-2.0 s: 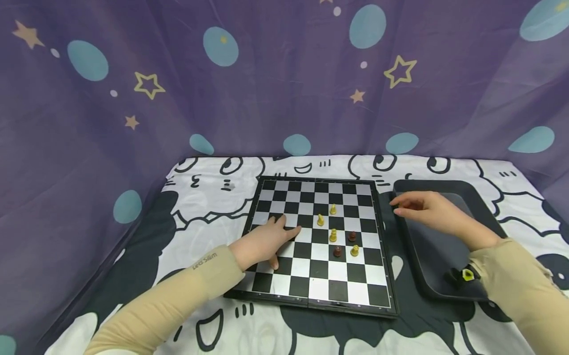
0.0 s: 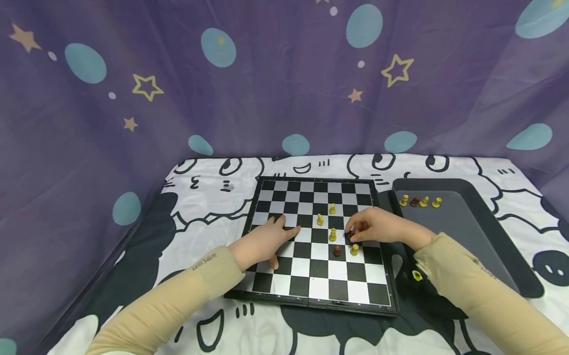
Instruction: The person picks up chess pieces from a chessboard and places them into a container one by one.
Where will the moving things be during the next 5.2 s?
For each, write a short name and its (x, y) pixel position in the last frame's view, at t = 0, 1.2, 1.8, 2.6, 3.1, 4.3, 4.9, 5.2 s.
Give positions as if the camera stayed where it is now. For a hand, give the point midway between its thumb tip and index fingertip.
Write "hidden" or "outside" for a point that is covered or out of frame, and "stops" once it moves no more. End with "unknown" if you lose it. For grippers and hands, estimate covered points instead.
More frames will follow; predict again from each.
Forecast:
dark brown chess pawn: (350, 235) (349, 234) (359, 219) (396, 200) (409, 205) (406, 210) stops
right hand: (341, 238) (343, 235) (355, 218) (390, 201) (401, 204) (399, 212) stops

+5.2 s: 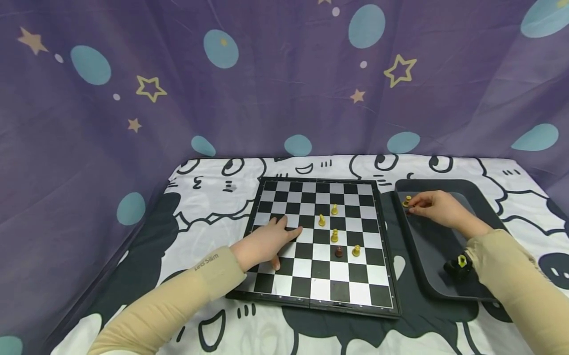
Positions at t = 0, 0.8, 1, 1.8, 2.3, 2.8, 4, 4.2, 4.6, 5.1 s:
right hand: (403, 210) (401, 203) (398, 203) (379, 209) (362, 216) (349, 232) (346, 249) (346, 251) (349, 255) (349, 255)

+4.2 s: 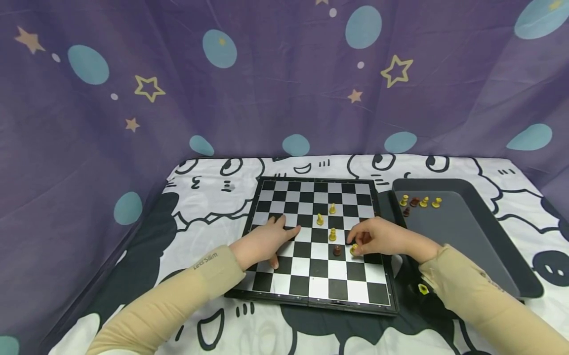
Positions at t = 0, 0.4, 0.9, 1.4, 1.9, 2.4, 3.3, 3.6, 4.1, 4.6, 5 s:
yellow chess pawn: (354, 248) (353, 248) (354, 248) (352, 243) (354, 238) (364, 229) (389, 210) (404, 203) (421, 200) (419, 206) (418, 208)
right hand: (344, 250) (346, 254) (346, 254) (343, 249) (345, 242) (354, 234) (379, 215) (393, 207) (409, 202) (408, 206) (407, 210)

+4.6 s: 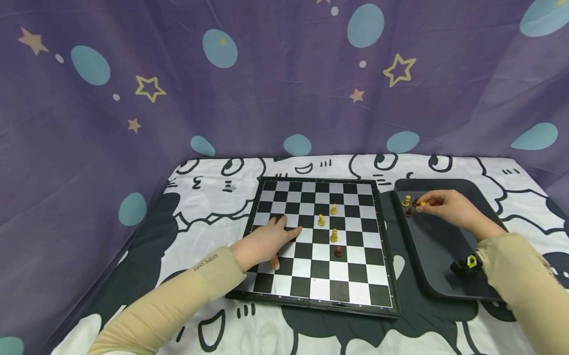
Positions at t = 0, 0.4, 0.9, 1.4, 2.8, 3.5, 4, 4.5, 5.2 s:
right hand: (411, 206) (409, 210) (410, 211) (412, 210) (388, 200) (358, 197) (337, 199) (327, 205) (323, 209)

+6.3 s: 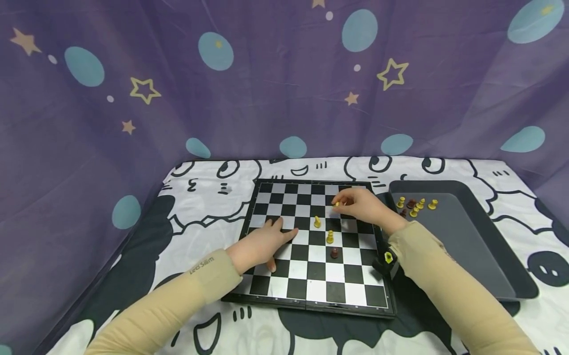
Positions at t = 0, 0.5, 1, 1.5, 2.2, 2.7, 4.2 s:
yellow chess pawn: (337, 205) (344, 211) (354, 219) (379, 205) (422, 193) (425, 205) (424, 211)
right hand: (326, 208) (334, 214) (345, 223) (369, 207) (410, 195) (415, 205) (419, 207)

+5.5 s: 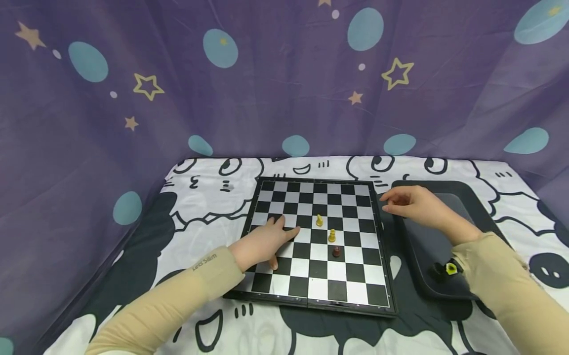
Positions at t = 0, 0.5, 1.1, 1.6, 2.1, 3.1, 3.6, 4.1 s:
tall yellow chess piece: (332, 236) (332, 236) (332, 236) (332, 236) (331, 236) (342, 223) (366, 212) (397, 199)
right hand: (375, 205) (351, 212) (329, 224) (324, 232) (323, 235) (335, 220) (361, 211) (390, 197)

